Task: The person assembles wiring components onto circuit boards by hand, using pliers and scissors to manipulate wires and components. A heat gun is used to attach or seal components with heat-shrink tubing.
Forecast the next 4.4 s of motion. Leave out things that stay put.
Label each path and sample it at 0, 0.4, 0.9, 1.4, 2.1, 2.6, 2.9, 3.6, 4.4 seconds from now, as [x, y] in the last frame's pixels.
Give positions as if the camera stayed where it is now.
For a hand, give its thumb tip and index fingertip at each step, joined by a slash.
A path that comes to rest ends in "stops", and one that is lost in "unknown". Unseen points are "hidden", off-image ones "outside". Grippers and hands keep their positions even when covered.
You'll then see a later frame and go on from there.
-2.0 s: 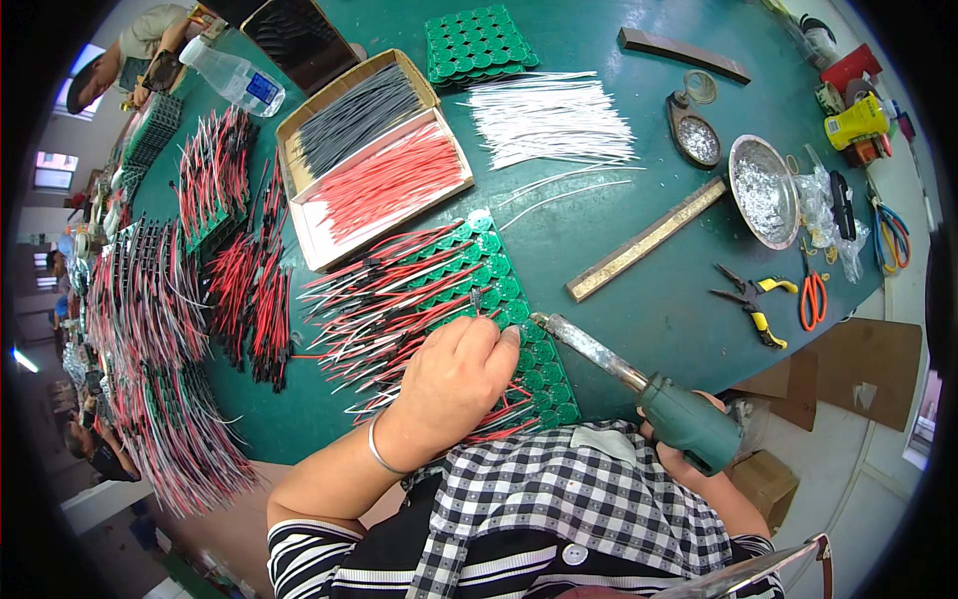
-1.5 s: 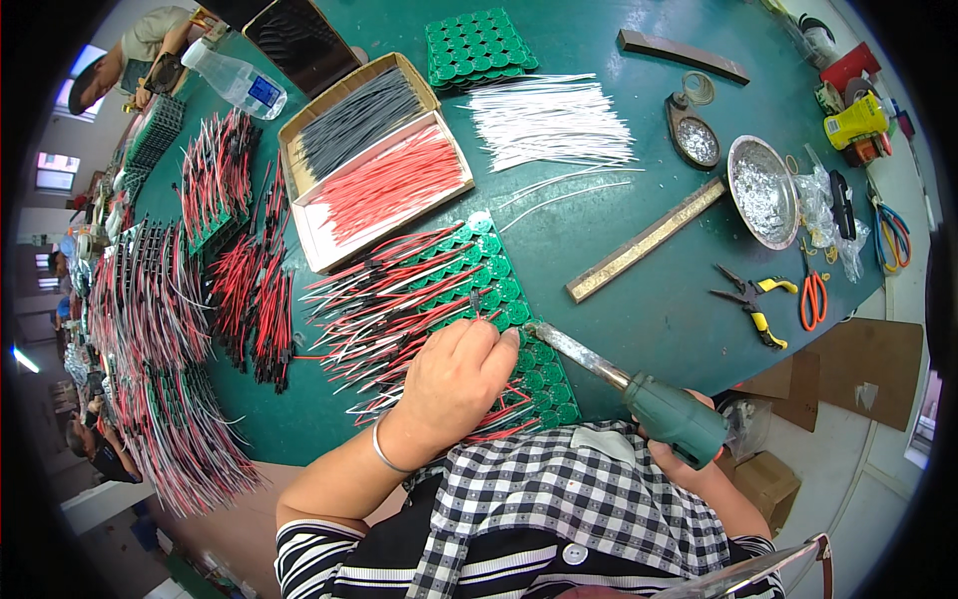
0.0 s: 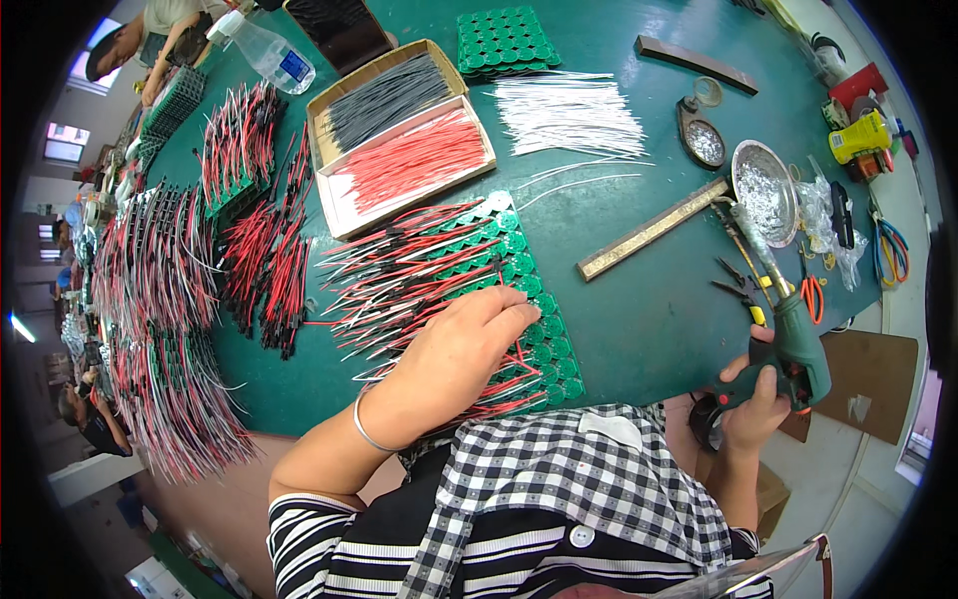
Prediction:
green soldering gun: [790, 322] [732, 362] [682, 394] [671, 396] [655, 398] [665, 397] [656, 397] [687, 393] [673, 414]
left hand: [503, 336]/[531, 317] [524, 369]/[527, 323] [515, 358]/[521, 335] [506, 349]/[516, 333] [507, 354]/[521, 337] [508, 355]/[522, 337] [508, 352]/[520, 336] [506, 349]/[519, 333] [513, 362]/[530, 353]
right hand: [769, 367]/[776, 328] [710, 406]/[710, 359] [662, 437]/[660, 408] [658, 434]/[652, 411] [648, 439]/[648, 415] [655, 430]/[653, 415] [645, 439]/[649, 411] [660, 432]/[657, 414] [662, 454]/[663, 433]

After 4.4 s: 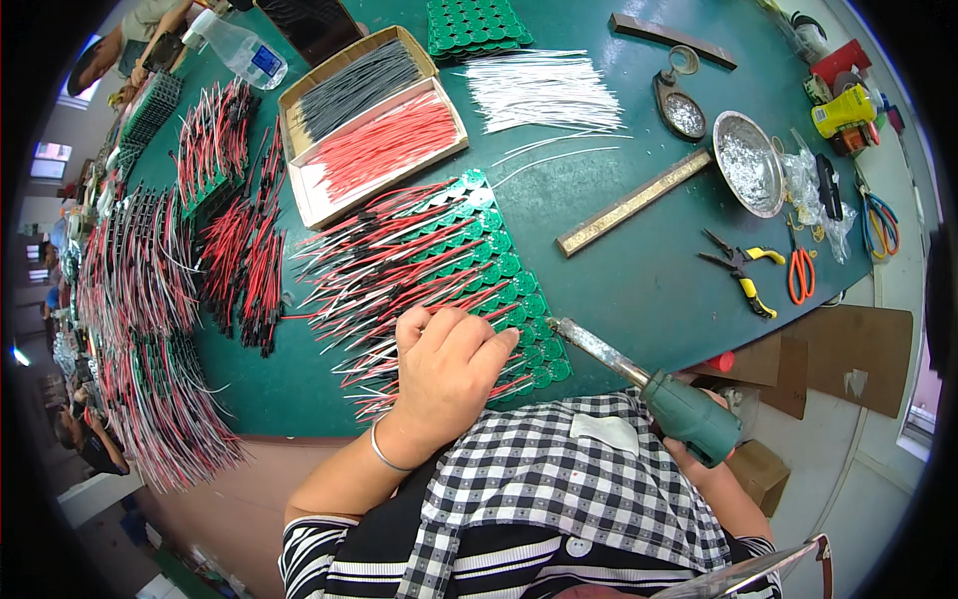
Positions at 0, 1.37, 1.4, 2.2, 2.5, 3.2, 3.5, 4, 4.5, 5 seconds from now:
green soldering gun: [666, 395] [659, 397] [658, 397] [656, 395] [691, 370] [687, 336] [683, 331] [686, 339] [685, 384] [664, 415]
left hand: [494, 348]/[511, 338] [505, 350]/[515, 340] [504, 350]/[515, 340] [505, 346]/[516, 336] [504, 351]/[513, 339] [244, 236]/[247, 244] [166, 249]/[174, 246] [244, 229]/[238, 237] [445, 344]/[465, 331] [503, 371]/[517, 357]
right hand: [657, 437]/[657, 416] [647, 443]/[646, 415] [649, 441]/[648, 413] [646, 433]/[646, 415] [658, 424]/[650, 395] [674, 393]/[675, 345] [670, 389]/[675, 336] [676, 392]/[679, 341] [662, 432]/[660, 413] [655, 459]/[653, 433]

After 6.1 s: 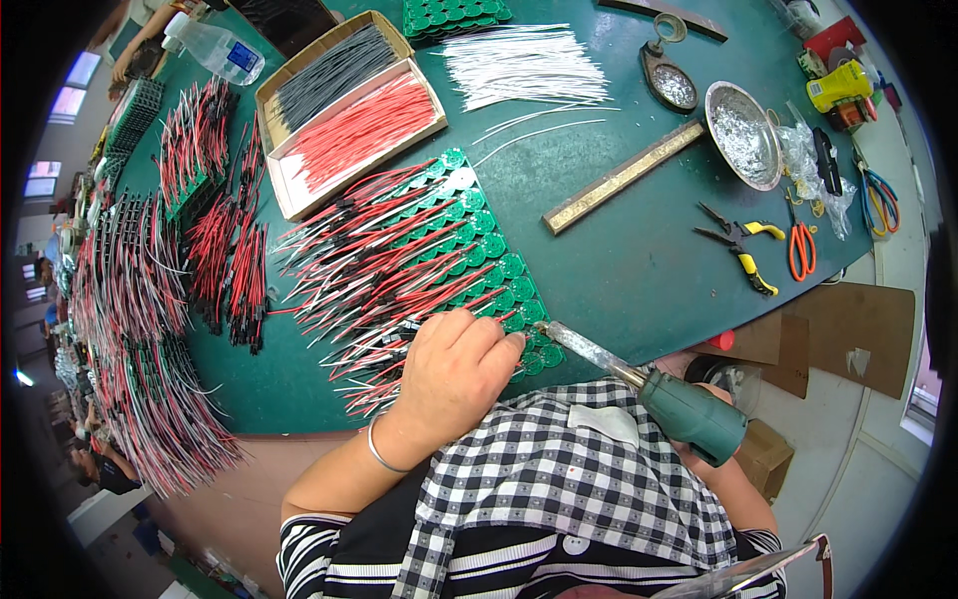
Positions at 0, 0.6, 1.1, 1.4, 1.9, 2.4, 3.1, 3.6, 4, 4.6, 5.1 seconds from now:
green soldering gun: [666, 395] [673, 391] [661, 394] [656, 392] [709, 373] [690, 401] [665, 405] [662, 406] [674, 402] [731, 369] [842, 282]
left hand: [501, 356]/[517, 341] [502, 366]/[519, 343] [502, 361]/[513, 342] [503, 361]/[514, 342] [497, 358]/[509, 341] [501, 373]/[518, 364] [510, 379]/[525, 369] [515, 375]/[525, 368] [520, 374]/[523, 370] [522, 372]/[529, 367] [515, 372]/[521, 370]
right hand: [658, 434]/[656, 416] [654, 458]/[663, 409] [657, 434]/[657, 414] [652, 438]/[655, 417] [698, 428]/[677, 383] [683, 447]/[671, 407] [659, 449]/[665, 420] [658, 452]/[661, 419] [662, 449]/[664, 422] [714, 425]/[707, 376] [813, 294]/[824, 269]

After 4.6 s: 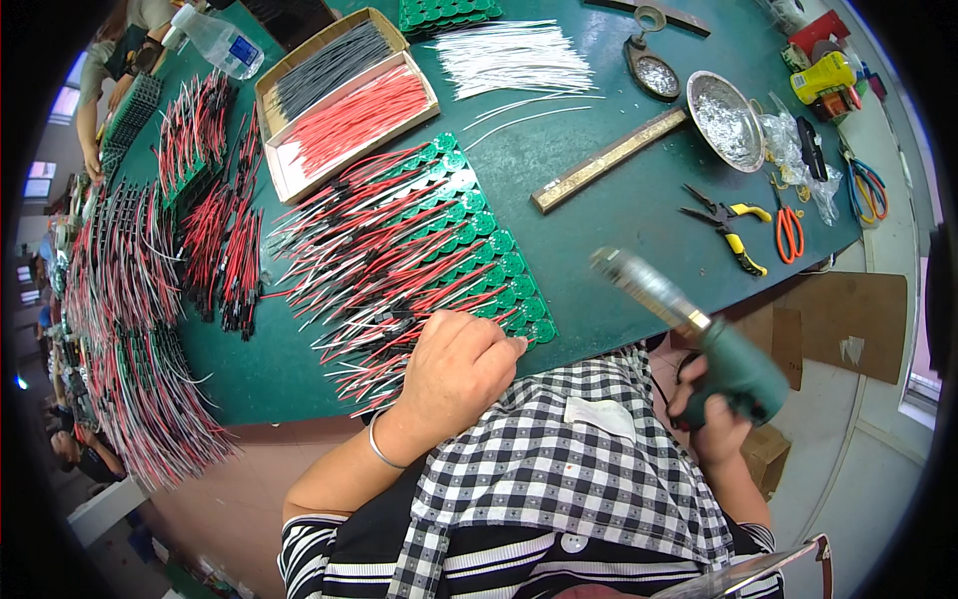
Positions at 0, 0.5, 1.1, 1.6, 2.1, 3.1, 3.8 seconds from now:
green soldering gun: [721, 344] [828, 254] [694, 370] [668, 383] [663, 390] [721, 326] [733, 269]
left hand: [511, 355]/[517, 348] [504, 355]/[509, 351] [502, 352]/[505, 348] [505, 354]/[509, 349] [503, 353]/[506, 348] [502, 351]/[505, 346] [537, 352]/[545, 316]
right hand: [709, 401]/[698, 355] [800, 267]/[809, 243] [691, 417]/[679, 375] [665, 428]/[664, 403] [661, 448]/[660, 404] [708, 384]/[697, 321] [741, 340]/[709, 267]

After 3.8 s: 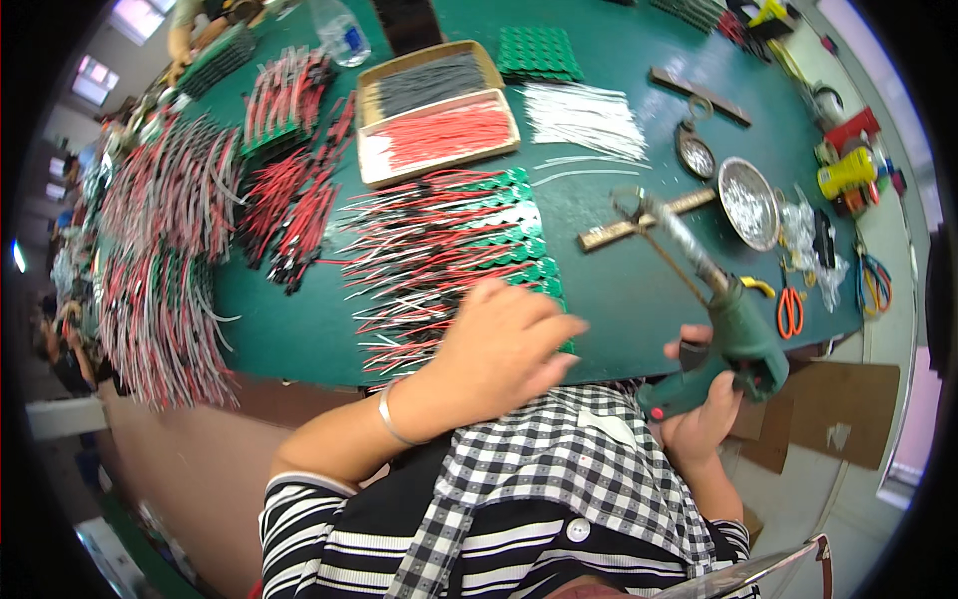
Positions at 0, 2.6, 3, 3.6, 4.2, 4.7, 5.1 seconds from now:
green soldering gun: [733, 319] [676, 241] [674, 221] [796, 167] [837, 141] [840, 155] [833, 159]
left hand: [560, 362]/[575, 330] [619, 374]/[613, 302] [623, 366]/[613, 287] [658, 328]/[648, 289] [688, 350]/[704, 358] [683, 346]/[701, 349] [624, 379]/[631, 371]

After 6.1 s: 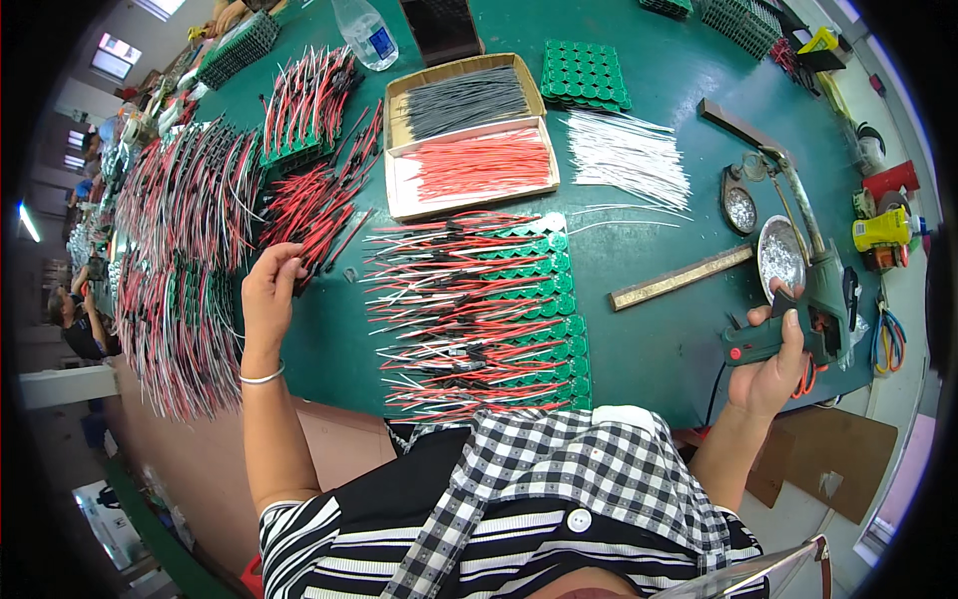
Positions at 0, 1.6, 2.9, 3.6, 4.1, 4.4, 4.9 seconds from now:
green soldering gun: [811, 299] [749, 252] [746, 255] [772, 275] [786, 295] [784, 296] [779, 284]
bunch of red wires: hidden [499, 156] [512, 153] [462, 87] [321, 171] [383, 123] [402, 152]
left hand: [293, 260]/[298, 253] [482, 170]/[486, 158] [506, 159]/[502, 152] [470, 103]/[472, 84] [326, 169]/[342, 159] [386, 121]/[386, 124] [404, 167]/[392, 165]
right hand: [792, 314]/[798, 285] [728, 291]/[732, 257] [723, 287]/[730, 258] [749, 309]/[754, 273] [762, 333]/[765, 292] [762, 329]/[764, 293] [756, 319]/[759, 286]

